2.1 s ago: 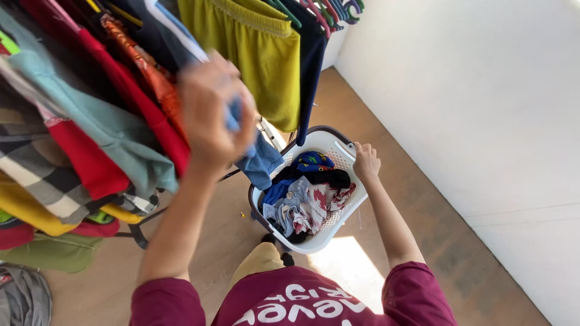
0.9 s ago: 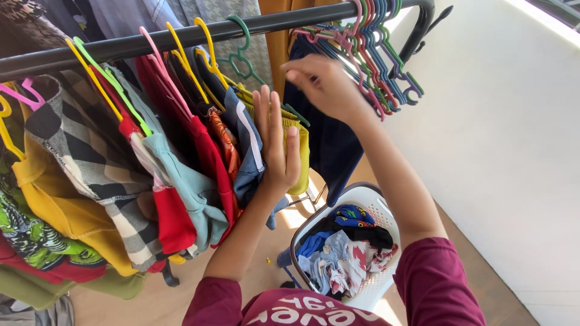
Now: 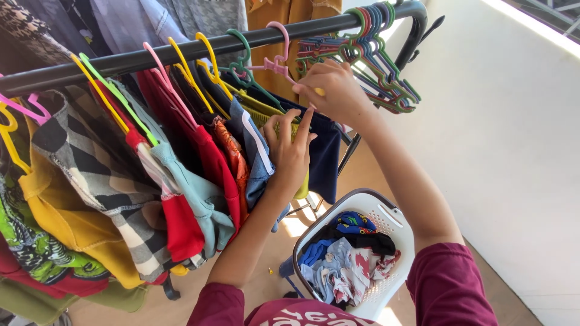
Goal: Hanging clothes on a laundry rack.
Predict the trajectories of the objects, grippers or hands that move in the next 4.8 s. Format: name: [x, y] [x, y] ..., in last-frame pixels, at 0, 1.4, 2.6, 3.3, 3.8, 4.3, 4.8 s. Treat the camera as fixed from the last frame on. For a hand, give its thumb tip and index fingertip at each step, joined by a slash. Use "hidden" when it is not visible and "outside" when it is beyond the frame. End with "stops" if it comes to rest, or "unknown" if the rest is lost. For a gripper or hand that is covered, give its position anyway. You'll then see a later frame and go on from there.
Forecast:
blue patterned pants: [353, 223] [353, 223] [353, 223] [356, 209] [325, 229] [316, 266] [318, 258]
green plastic hanger: [349, 68] [351, 108] [390, 259] [370, 258] [360, 251] [437, 179] [417, 71]
left hand: [315, 135]/[311, 113] [323, 194]/[320, 185] [321, 253]/[324, 249] [355, 193]/[351, 199] [340, 225]/[331, 225] [325, 254]/[331, 236] [331, 254]/[332, 237]
right hand: [301, 89]/[305, 88] [382, 117]/[386, 119] [407, 261]/[390, 255] [382, 249]/[392, 235] [377, 257]/[377, 242] [489, 160]/[476, 137] [410, 13]/[422, 1]

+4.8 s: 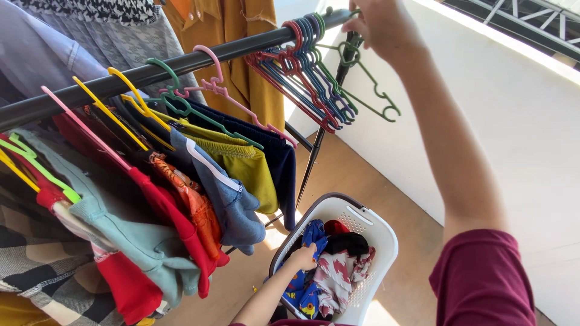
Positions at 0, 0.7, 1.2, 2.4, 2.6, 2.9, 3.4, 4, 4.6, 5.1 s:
blue patterned pants: [304, 272] [310, 271] [310, 271] [304, 267] [311, 267] [320, 252] [324, 251] [326, 254] [327, 246] [322, 245]
green plastic hanger: [359, 80] [351, 93] stops
dark blue plastic hanger: hidden [318, 89] [320, 93] [374, 248] [380, 247] stops
bunch of red hangers: [295, 86] [304, 99] [288, 118] [300, 95] stops
left hand: [317, 265]/[316, 247] [299, 26]/[298, 16] [295, 45]/[295, 29] [309, 260]/[313, 253] [311, 244]/[314, 238] [310, 230]/[305, 219] [345, 234]/[334, 229] [316, 213]/[319, 213] [316, 221]/[323, 225] [340, 232]/[336, 232]
right hand: [341, 27]/[350, 15] [308, 35]/[296, 17] [307, 64]/[298, 27] [374, 234]/[374, 230] [383, 233]/[384, 228] [346, 233]/[346, 230] [356, 215]/[344, 218] [348, 228]/[352, 221] [367, 221]/[371, 224] [312, 237]/[311, 238]

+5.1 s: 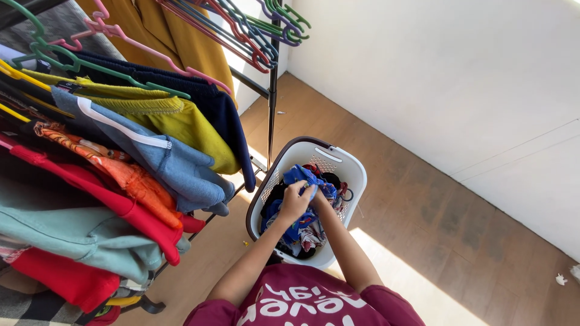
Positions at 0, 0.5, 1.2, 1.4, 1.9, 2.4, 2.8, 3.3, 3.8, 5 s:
blue patterned pants: [299, 199] [309, 196] [314, 211] [311, 201] [333, 181] [319, 188] [290, 196] [314, 188] [311, 188] [313, 182]
left hand: [313, 185]/[310, 185] [298, 183]/[303, 190] [291, 187]/[287, 190] [284, 181]/[281, 185] [294, 198]/[292, 189] [301, 211]/[295, 207] [305, 168]/[297, 170] [295, 183]/[298, 166] [314, 186]/[307, 181] [300, 181]/[283, 180]
right hand: [289, 193]/[288, 194] [297, 193]/[292, 194] [312, 202]/[304, 195] [337, 194]/[331, 193] [363, 158]/[345, 151] [342, 157]/[333, 155] [305, 207]/[300, 194] [346, 177]/[340, 174] [336, 144]/[339, 135] [343, 166]/[331, 168]

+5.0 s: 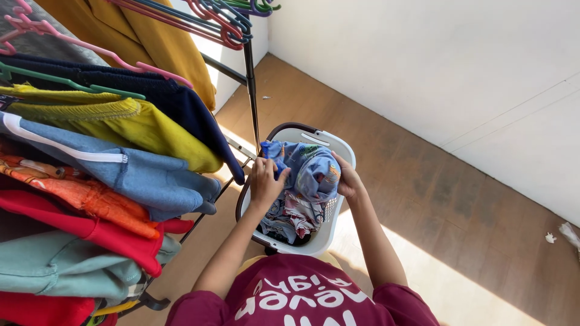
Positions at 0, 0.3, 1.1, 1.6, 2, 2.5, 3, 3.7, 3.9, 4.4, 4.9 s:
blue patterned pants: [304, 170] [302, 175] [291, 182] [289, 170] [291, 163] [284, 176] [283, 172] [292, 174] [292, 169] [300, 169] [294, 173]
left hand: [290, 170]/[273, 171] [303, 180]/[299, 178] [282, 162]/[280, 162] [296, 179]/[290, 181] [265, 171]/[261, 178] [266, 161]/[266, 158] [273, 159]/[268, 161] [289, 165]/[285, 161] [272, 168]/[272, 168] [291, 190]/[289, 178] [286, 164]/[285, 152]
right hand: [333, 151]/[321, 154] [318, 155]/[314, 155] [296, 197]/[290, 185] [299, 164]/[296, 168] [322, 152]/[321, 150] [298, 166]/[299, 163] [292, 170]/[288, 169] [297, 161]/[296, 154] [310, 150]/[310, 146] [313, 141]/[312, 142] [304, 152]/[306, 154]

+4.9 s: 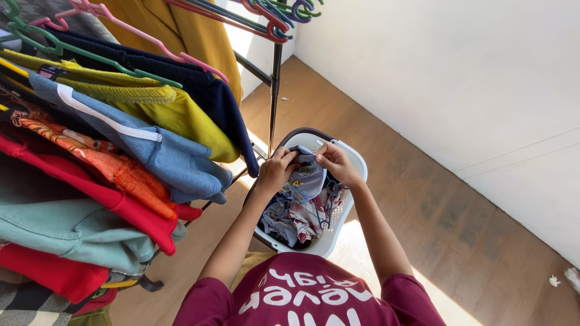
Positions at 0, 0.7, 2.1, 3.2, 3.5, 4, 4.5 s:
blue patterned pants: [304, 175] [306, 169] [313, 176] [328, 148] [364, 121] [323, 160] [277, 168]
left hand: [298, 164]/[298, 153] [280, 142]/[274, 145] [319, 178]/[304, 163] [281, 190]/[278, 186] [282, 179]/[284, 188] [266, 165]/[269, 150] [245, 144]/[261, 132]
right hand: [317, 155]/[319, 157] [342, 148]/[341, 151] [328, 136]/[323, 135] [365, 102]/[360, 106] [426, 67]/[413, 80] [406, 84]/[401, 95] [307, 191]/[301, 170]

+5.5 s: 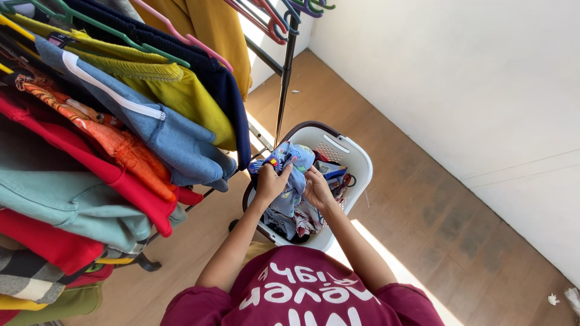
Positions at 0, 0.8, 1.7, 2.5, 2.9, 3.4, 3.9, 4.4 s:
blue patterned pants: [290, 174] [291, 175] [308, 192] [307, 170] [309, 168] [309, 179] [315, 183] [305, 183]
left hand: [293, 165]/[282, 176] [272, 163]/[278, 160] [306, 172]/[300, 180] [302, 179]/[308, 149] [301, 185]/[305, 156] [293, 196]/[296, 161] [325, 165]/[322, 158] [301, 149]/[300, 156]
right hand: [304, 171]/[298, 159] [300, 189]/[302, 161] [320, 169]/[313, 164] [303, 175]/[296, 163] [292, 175]/[293, 157] [326, 159]/[320, 155] [334, 153]/[328, 154] [316, 172]/[318, 163]

